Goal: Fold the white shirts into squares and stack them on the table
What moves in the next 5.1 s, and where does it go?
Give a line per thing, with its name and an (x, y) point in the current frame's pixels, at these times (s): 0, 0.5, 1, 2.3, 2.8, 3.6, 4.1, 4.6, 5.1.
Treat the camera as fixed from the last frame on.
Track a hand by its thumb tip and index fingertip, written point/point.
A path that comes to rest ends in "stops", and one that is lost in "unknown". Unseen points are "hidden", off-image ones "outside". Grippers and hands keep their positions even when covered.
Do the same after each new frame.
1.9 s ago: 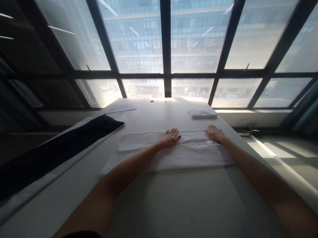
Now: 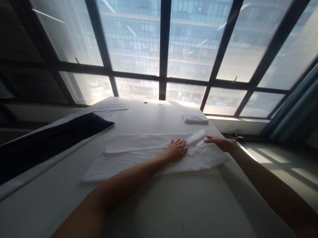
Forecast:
white shirt: (157, 154) (149, 155) (147, 155) (151, 152) (151, 153) (151, 155) stops
left hand: (188, 149)/(189, 142) (176, 127)/(180, 128) (177, 135)/(176, 135) (173, 133)/(171, 132) (171, 133)/(168, 130) (169, 134)/(170, 133) (171, 134)/(171, 128) (168, 133)/(168, 131) (178, 146)/(181, 138)
right hand: (203, 141)/(199, 140) (185, 137)/(185, 132) (184, 159)/(181, 144) (181, 127)/(178, 129) (180, 133)/(180, 132) (170, 160)/(172, 147) (166, 175)/(168, 155) (173, 164)/(172, 166) (176, 140)/(172, 136)

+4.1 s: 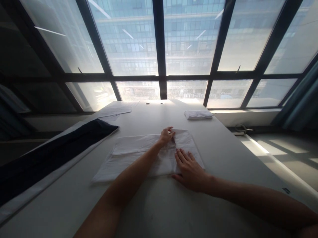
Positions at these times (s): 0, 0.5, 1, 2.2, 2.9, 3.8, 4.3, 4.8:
left hand: (174, 132)/(174, 127) (172, 132)/(171, 130) (182, 144)/(185, 136) (168, 133)/(168, 129) (179, 138)/(179, 133) (163, 131)/(162, 128) (121, 156)/(118, 149) (115, 152)/(110, 156)
right hand: (172, 174)/(172, 154) (178, 163)/(177, 165) (179, 138)/(175, 134) (178, 175)/(181, 173) (186, 135)/(186, 131) (172, 170)/(171, 152) (166, 143)/(167, 135) (170, 137)/(169, 134)

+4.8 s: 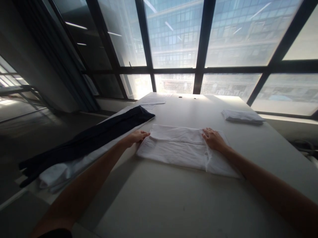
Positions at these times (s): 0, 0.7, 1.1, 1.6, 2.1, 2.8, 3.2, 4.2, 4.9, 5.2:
white shirt: (183, 147) (196, 149) (199, 149) (200, 149) (200, 150) (201, 150) (202, 148) (203, 150) (200, 149) (199, 148)
left hand: (153, 135)/(149, 138) (181, 130)/(181, 123) (195, 143)/(193, 138) (195, 142)/(195, 138) (198, 135)/(198, 130) (202, 145)/(202, 135) (203, 155)/(202, 142) (208, 139)/(202, 130) (198, 140)/(200, 135) (196, 137)/(198, 132)
right hand: (203, 134)/(202, 130) (203, 133)/(202, 131) (202, 133)/(202, 130) (202, 134)/(202, 130) (203, 133)/(202, 130) (202, 128)/(202, 128) (203, 155)/(202, 143) (228, 143)/(229, 145) (220, 141)/(218, 137) (215, 137)/(214, 133)

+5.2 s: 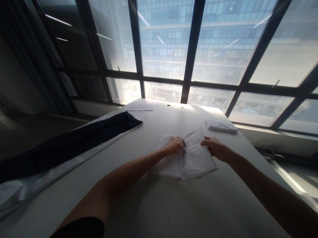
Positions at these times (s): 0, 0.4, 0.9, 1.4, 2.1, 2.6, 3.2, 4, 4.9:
white shirt: (185, 156) (184, 156) (167, 156) (165, 153) (169, 156) (170, 156) (182, 154) (175, 153) (177, 152)
left hand: (182, 145)/(185, 141) (187, 160)/(187, 147) (164, 134)/(168, 143) (164, 143)/(170, 148) (163, 138)/(165, 139) (152, 142)/(148, 139) (177, 150)/(179, 142) (164, 145)/(164, 139) (157, 144)/(158, 140)
right hand: (200, 146)/(198, 142) (192, 142)/(192, 139) (162, 139)/(161, 139) (176, 176)/(167, 154) (190, 176)/(181, 156) (195, 162)/(182, 154) (204, 144)/(195, 137) (187, 150)/(195, 144) (201, 149)/(200, 145)

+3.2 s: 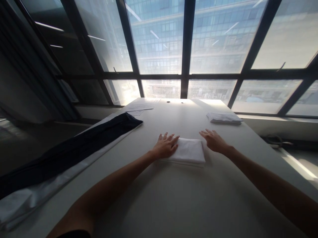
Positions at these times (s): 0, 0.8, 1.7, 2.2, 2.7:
white shirt: (184, 150) (178, 152) (182, 150) (184, 152) (191, 144)
left hand: (179, 146)/(180, 137) (165, 142)/(165, 136) (158, 142)/(159, 138) (162, 152)/(160, 151) (169, 145)/(164, 139)
right hand: (206, 138)/(197, 132) (189, 145)/(197, 138) (203, 143)/(202, 139) (200, 151)/(202, 148) (207, 139)/(203, 138)

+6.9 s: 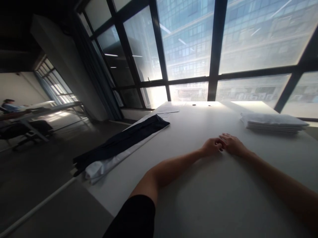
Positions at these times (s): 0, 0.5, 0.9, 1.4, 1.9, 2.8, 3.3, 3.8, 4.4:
dark navy garment: (127, 137) (127, 137) (127, 140) (127, 138) (155, 139) (169, 140) (200, 137) (214, 143) (213, 147)
left hand: (221, 145)/(227, 145) (166, 125)/(165, 120) (164, 128)/(162, 122) (162, 123)/(162, 120) (198, 138)/(201, 132) (217, 160)/(222, 151) (214, 149)/(216, 142) (203, 138)/(203, 135) (213, 148)/(205, 139)
right hand: (222, 142)/(219, 138) (222, 141)/(218, 137) (223, 141)/(220, 137) (223, 141)/(220, 137) (225, 137)/(221, 133) (212, 142)/(209, 138) (240, 147)/(244, 152) (227, 161)/(238, 171) (221, 157)/(219, 147)

